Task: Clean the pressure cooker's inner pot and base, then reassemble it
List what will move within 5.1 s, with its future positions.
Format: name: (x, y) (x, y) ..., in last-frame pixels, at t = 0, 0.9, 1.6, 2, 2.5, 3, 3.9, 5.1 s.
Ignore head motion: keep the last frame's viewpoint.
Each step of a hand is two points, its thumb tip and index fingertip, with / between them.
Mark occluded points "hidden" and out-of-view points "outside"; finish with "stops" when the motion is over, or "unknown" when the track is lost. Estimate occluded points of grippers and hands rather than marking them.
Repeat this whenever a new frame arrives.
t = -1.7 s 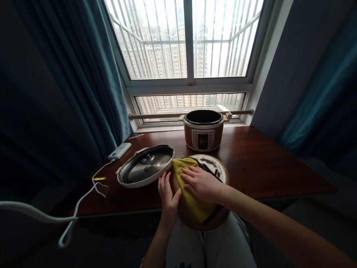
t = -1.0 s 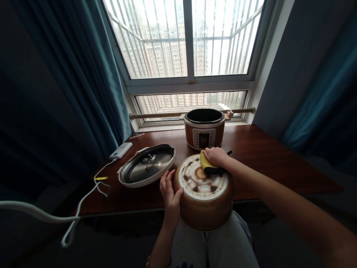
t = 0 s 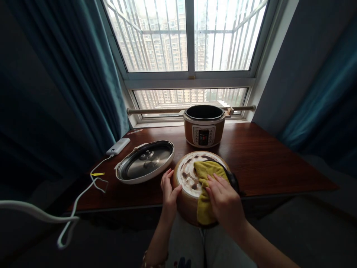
yellow cleaning cloth: (209, 186) (219, 187) (226, 169) (225, 166) (222, 177) (191, 193) (181, 176) (180, 187)
right hand: (209, 187)/(204, 181) (224, 186)/(219, 184) (227, 162)/(222, 160) (223, 153)/(219, 155) (222, 165)/(218, 163) (185, 207)/(186, 188) (224, 189)/(216, 177) (224, 190)/(215, 178)

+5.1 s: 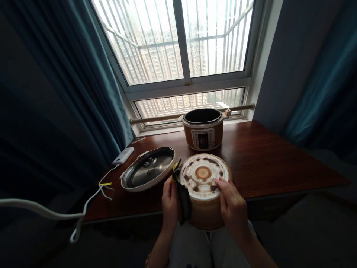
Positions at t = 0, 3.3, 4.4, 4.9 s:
yellow cleaning cloth: (181, 192) (262, 172) (264, 176) (264, 176)
right hand: (224, 193)/(214, 181) (246, 189)/(244, 180) (237, 202)/(230, 190) (238, 197)/(232, 184)

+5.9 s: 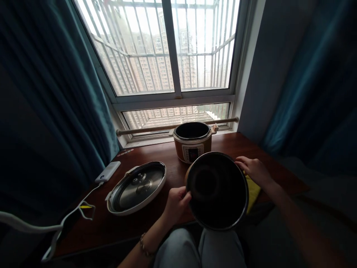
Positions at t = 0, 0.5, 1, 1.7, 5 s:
yellow cleaning cloth: (253, 191) (253, 185) (265, 176) (271, 171) (221, 140)
brown inner pot with black interior: (217, 191) (211, 186) (231, 181) (253, 177) (247, 176)
pressure cooker base: (193, 141) (193, 141) (193, 141) (193, 141) (193, 170)
left hand: (191, 192)/(186, 203) (188, 190)/(186, 198) (211, 181)/(211, 189) (238, 175)/(239, 182) unknown
right hand: (239, 162)/(238, 162) (253, 187)/(250, 186) (262, 178)/(259, 174) (271, 168)/(270, 163) (221, 141)/(219, 139)

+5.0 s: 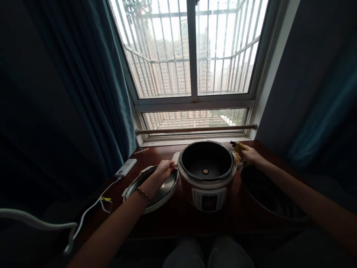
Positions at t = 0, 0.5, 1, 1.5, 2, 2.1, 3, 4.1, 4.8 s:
yellow cleaning cloth: (240, 150) (239, 152) (255, 145) (205, 182) (226, 165) (225, 159) (220, 155) (177, 181) (179, 171)
right hand: (239, 150)/(236, 147) (239, 153)/(237, 148) (260, 137)/(251, 138) (206, 179)/(213, 188) (224, 170)/(228, 175) (224, 165)/(227, 166) (220, 156)/(222, 157) (188, 183)/(185, 181) (221, 179)/(216, 173)

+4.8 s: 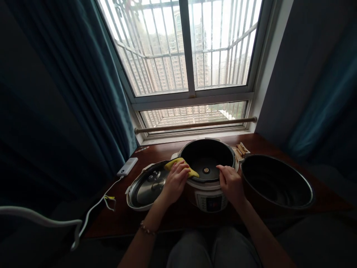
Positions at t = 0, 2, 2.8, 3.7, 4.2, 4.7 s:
yellow cleaning cloth: (180, 167) (190, 176) (190, 174) (196, 152) (198, 142) (220, 171)
left hand: (188, 174)/(193, 173) (200, 176)/(199, 180) (192, 148)/(193, 152) (187, 145)/(187, 148) stops
right hand: (222, 173)/(216, 167) (223, 174)/(217, 170) (183, 170)/(192, 176) unknown

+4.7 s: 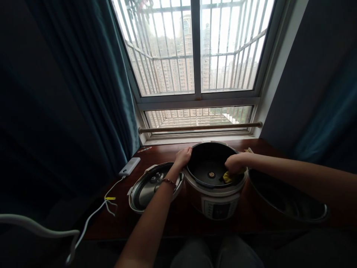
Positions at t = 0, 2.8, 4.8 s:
yellow cleaning cloth: (228, 176) (219, 180) (223, 179)
left hand: (192, 148)/(193, 151) (219, 174)/(211, 184) (213, 192)/(211, 178)
right hand: (232, 177)/(233, 173) (257, 189)/(248, 183) (220, 175)/(221, 176)

